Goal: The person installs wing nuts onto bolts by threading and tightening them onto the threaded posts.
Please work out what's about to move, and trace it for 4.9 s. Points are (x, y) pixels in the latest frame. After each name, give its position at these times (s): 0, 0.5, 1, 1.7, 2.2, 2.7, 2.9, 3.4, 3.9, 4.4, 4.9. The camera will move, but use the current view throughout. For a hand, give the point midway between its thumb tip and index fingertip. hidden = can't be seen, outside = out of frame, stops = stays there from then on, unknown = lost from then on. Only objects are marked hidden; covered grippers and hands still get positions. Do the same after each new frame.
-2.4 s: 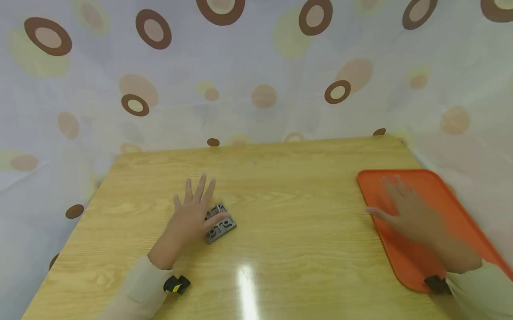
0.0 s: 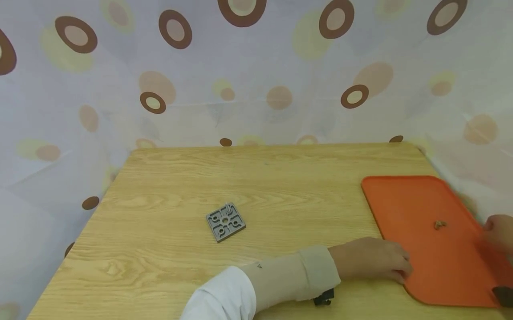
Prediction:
orange plastic tray: (429, 235) (409, 224) (391, 215) (365, 204) (346, 197) (328, 192) (319, 191) (306, 189) (301, 188) stops
left hand: (403, 279) (401, 277) (394, 268) (380, 256) (373, 246) (365, 238) (360, 233) (352, 222) (346, 221) (318, 253) (236, 235)

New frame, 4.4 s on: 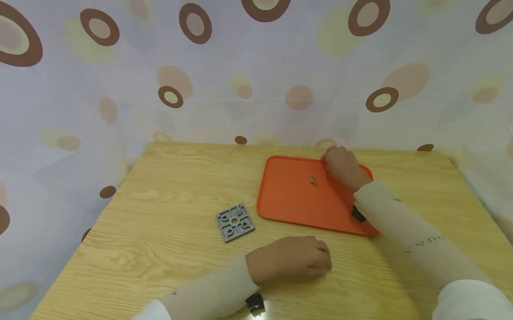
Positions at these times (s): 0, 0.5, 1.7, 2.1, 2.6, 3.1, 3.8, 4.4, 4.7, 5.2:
brass wing nut: (313, 180) (313, 180) (313, 181) (312, 182) (307, 184) (303, 185) (270, 194) (238, 201) stops
left hand: (331, 265) (246, 238) (238, 221) stops
right hand: (328, 162) (327, 185) (318, 185) (317, 185) (314, 185) (309, 185) (277, 192) (247, 197) stops

